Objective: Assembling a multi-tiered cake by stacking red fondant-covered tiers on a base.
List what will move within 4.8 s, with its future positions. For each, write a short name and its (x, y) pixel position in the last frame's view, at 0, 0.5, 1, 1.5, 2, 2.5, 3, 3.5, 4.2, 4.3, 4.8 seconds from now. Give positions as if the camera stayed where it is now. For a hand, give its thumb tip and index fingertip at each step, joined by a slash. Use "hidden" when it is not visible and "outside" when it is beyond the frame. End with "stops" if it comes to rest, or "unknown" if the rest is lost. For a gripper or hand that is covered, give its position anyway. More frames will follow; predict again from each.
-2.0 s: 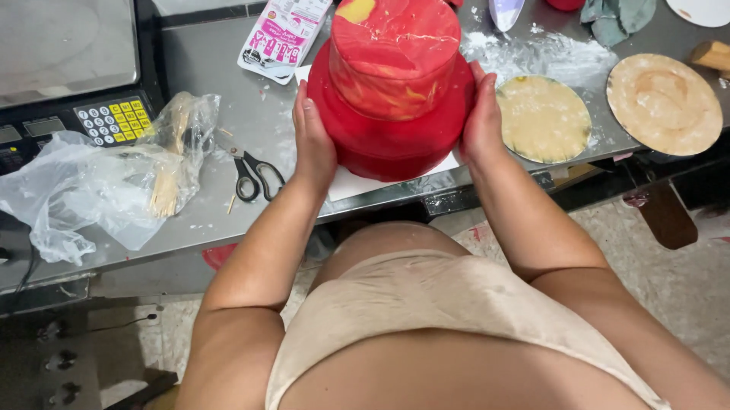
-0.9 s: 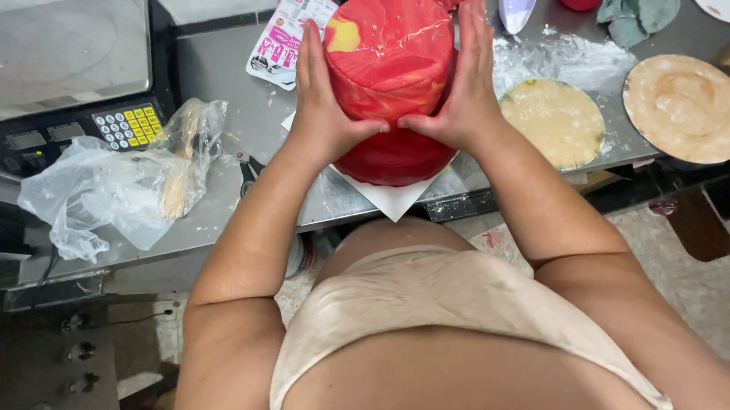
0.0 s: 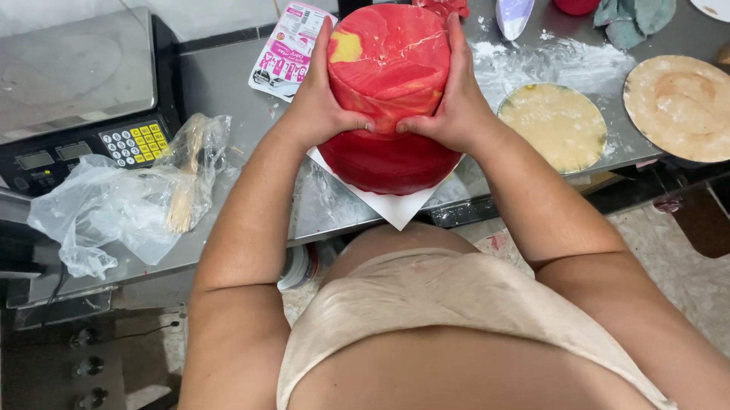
left hand: (381, 126)/(325, 19) (379, 125)/(328, 21) (381, 122)/(331, 21) (378, 106)/(333, 23) (377, 101)/(330, 26) (390, 124)/(329, 24) (390, 113)/(331, 26) (395, 138)/(319, 36) (285, 47)/(299, 36) (297, 40)/(321, 32) (310, 41)/(327, 24)
right hand: (396, 128)/(459, 18) (391, 127)/(458, 20) (387, 130)/(461, 19) (378, 141)/(451, 24) (371, 131)/(445, 27) (389, 124)/(456, 30) (401, 106)/(456, 28) (406, 137)/(461, 22) (488, 5)/outside outside outside/(417, 15)

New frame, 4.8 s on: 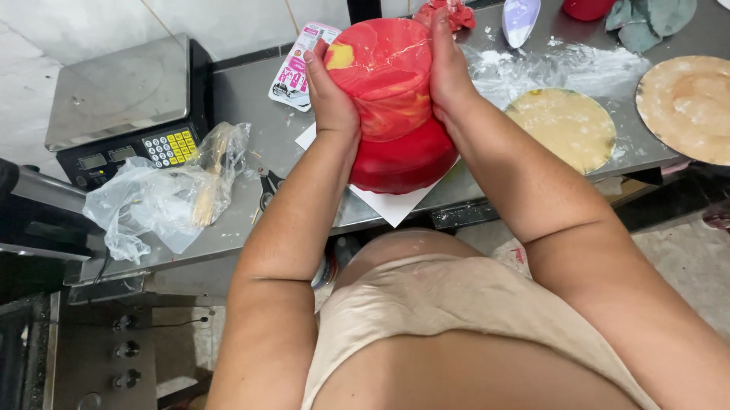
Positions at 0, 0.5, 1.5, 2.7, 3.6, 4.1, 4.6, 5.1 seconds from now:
left hand: (305, 55)/(326, 40) (308, 52)/(331, 37) (308, 51)/(347, 47) (308, 39)/(356, 37) (315, 24)/(364, 54) (318, 18)/(369, 48) (330, 16)/(374, 37) (315, 24)/(363, 29)
right hand: (444, 10)/(403, 28) (443, 18)/(415, 15) (450, 7)/(406, 43) outside/(398, 39) outside/(391, 37) outside/(383, 34) outside/(378, 33) outside/(368, 40)

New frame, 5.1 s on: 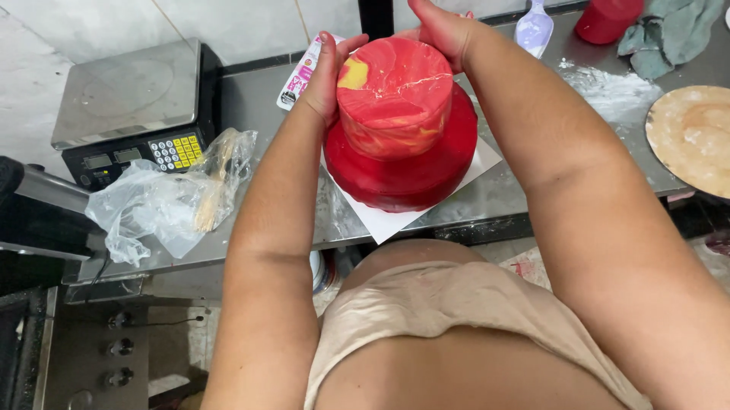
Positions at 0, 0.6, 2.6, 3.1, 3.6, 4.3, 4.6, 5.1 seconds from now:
small red cake tier: (608, 18) (608, 18) (609, 2) outside (625, 112) (477, 141) (477, 129) outside
left hand: (322, 33)/(370, 39) (305, 38)/(351, 37) unknown
right hand: outside/(375, 49) outside/(379, 47) (588, 8)/outside outside (692, 109)/(603, 71) (491, 209)/(482, 104) (484, 190)/(480, 51) (419, 58)/outside

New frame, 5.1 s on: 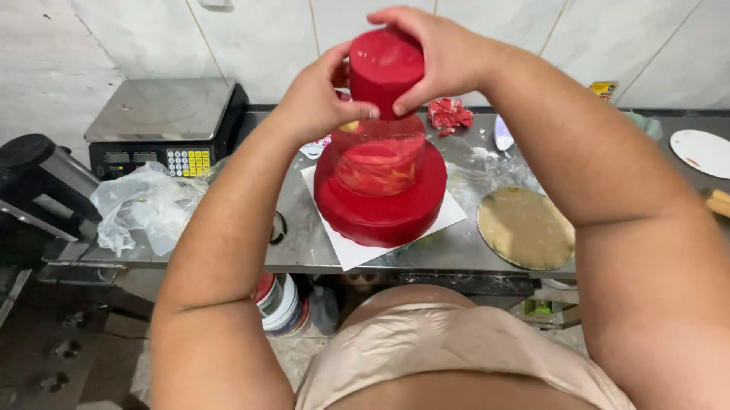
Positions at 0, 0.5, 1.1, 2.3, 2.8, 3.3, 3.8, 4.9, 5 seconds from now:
marbled red and yellow cake tier: (379, 154) (379, 154) (379, 154) (379, 154) (379, 154) (380, 167) stops
small red cake tier: (387, 72) (378, 111) (375, 117) stops
left hand: (379, 116)/(362, 44) (375, 142)/(356, 86) (375, 147)/(349, 90) (369, 143)/(367, 94) (359, 125)/(345, 86) (318, 127)/(332, 116) (332, 128)/(340, 119) (346, 131)/(336, 116) (347, 133)/(338, 116)
right hand: (398, 115)/(372, 18) (396, 141)/(361, 72) (397, 145)/(356, 80) (408, 142)/(385, 89) (410, 137)/(393, 83) (424, 127)/(422, 97) (403, 136)/(408, 102) (408, 140)/(423, 80) (424, 130)/(441, 80)

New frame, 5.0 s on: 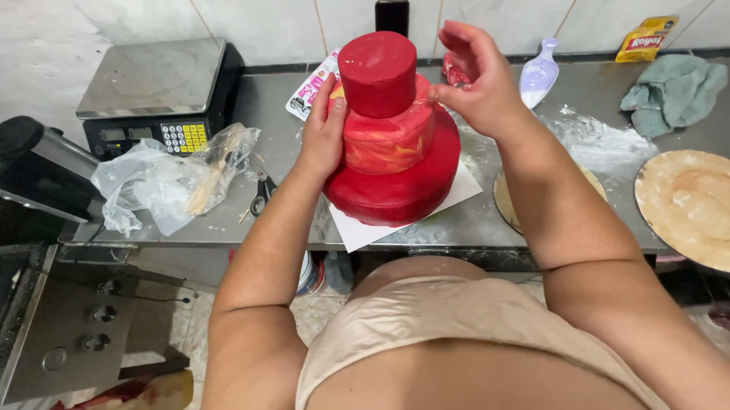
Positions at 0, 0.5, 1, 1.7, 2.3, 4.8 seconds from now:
small red cake tier: (378, 74) (378, 74) (378, 74) (382, 93) (375, 79) (375, 79)
left hand: (340, 99)/(332, 77) (285, 136)/(282, 107) (266, 190)/(274, 168) (305, 176)/(324, 158) (284, 240)/(286, 224) (311, 329)/(304, 333)
right hand: (429, 91)/(450, 28) (599, 192)/(595, 222) (603, 292)/(595, 323) outside outside unknown

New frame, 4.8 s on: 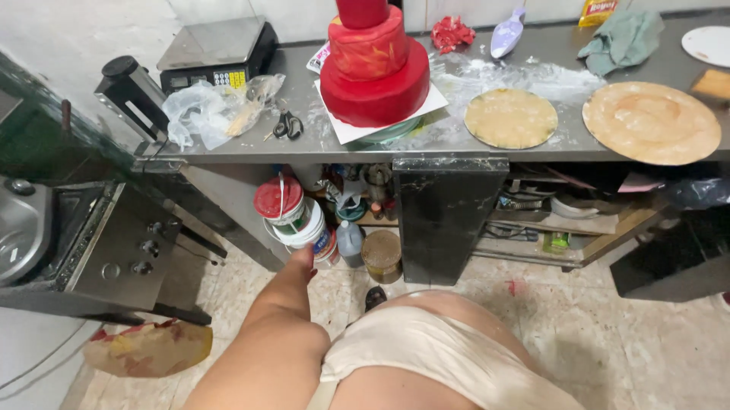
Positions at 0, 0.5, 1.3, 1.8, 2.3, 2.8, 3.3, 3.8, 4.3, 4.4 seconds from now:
marbled red and yellow cake tier: (367, 47) (367, 47) (367, 47) (367, 47) (357, 54) stops
left hand: (312, 243)/(307, 254) (315, 307)/(303, 310) (304, 214)/(304, 210) (298, 34)/(324, 33) (308, 25)/(335, 26) (310, 20)/(338, 24) (308, 19)/(338, 19) (296, 27)/(321, 29) (308, 30)/(321, 29) (327, 55)/(318, 31)

